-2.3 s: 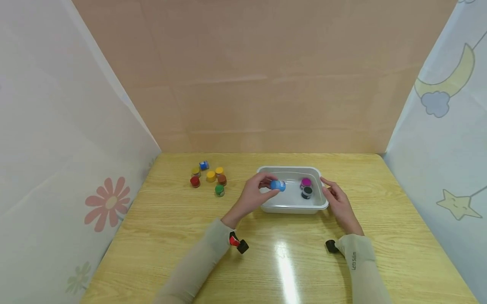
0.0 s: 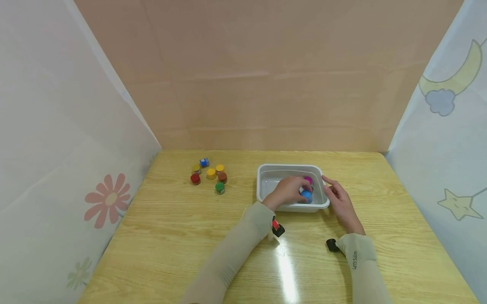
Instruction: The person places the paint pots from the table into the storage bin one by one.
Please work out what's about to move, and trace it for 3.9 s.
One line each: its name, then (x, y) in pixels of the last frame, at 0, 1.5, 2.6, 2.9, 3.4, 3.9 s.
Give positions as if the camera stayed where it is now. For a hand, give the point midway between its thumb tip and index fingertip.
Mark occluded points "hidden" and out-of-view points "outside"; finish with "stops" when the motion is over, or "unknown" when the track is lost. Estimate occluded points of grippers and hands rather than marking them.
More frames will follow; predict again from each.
left hand: (316, 199) (322, 202) (321, 200) (321, 200) (306, 193) (277, 181)

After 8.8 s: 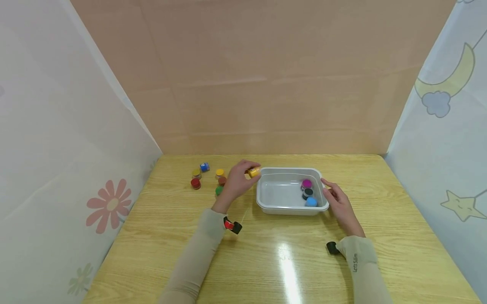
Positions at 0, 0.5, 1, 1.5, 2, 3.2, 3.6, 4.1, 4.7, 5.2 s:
orange-yellow paint pot: (254, 172) (264, 175) (276, 174) (288, 174) (296, 180) (295, 183) stops
left hand: (264, 172) (275, 175) (287, 174) (297, 176) (305, 182) (304, 184) (304, 184) (303, 183) (299, 177) (264, 163)

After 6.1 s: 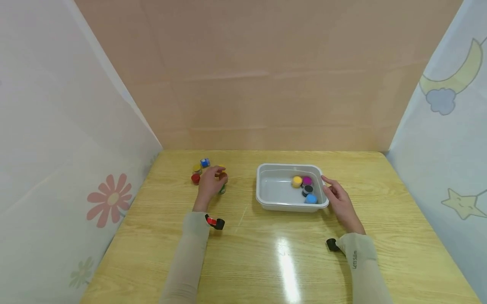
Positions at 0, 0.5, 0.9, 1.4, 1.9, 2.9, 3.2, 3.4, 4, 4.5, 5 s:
brown paint pot: (223, 177) (223, 176) (224, 176) (224, 175) (223, 172) (236, 170) (243, 171) (248, 171) (266, 174) (273, 175) (285, 178)
left hand: (228, 174) (229, 176) (229, 177) (229, 176) (231, 171) (248, 168) (256, 169) (260, 171) (276, 175) (287, 177) (295, 178)

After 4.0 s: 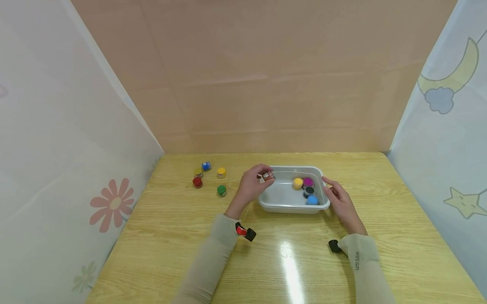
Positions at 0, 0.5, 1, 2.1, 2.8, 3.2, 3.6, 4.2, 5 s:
brown paint pot: (266, 176) (274, 177) (286, 180) (297, 185) (298, 189) stops
left hand: (277, 176) (288, 178) (295, 180) (306, 188) (306, 192) (307, 192) (308, 192) (308, 192) (301, 183)

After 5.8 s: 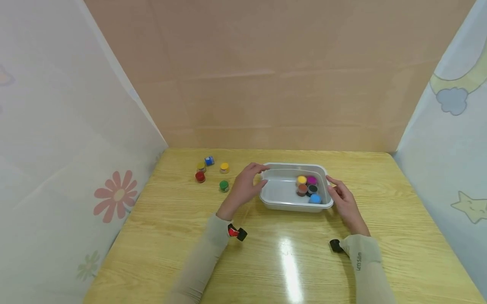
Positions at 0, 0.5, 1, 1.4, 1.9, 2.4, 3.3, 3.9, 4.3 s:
green paint pot: (224, 186) (224, 186) (224, 186) (224, 185) (225, 185) (225, 181) (233, 177) (235, 182) (246, 182)
left hand: (272, 176) (235, 183) (228, 187) (229, 186) (230, 187) (231, 182) (237, 179) (243, 183) (254, 183)

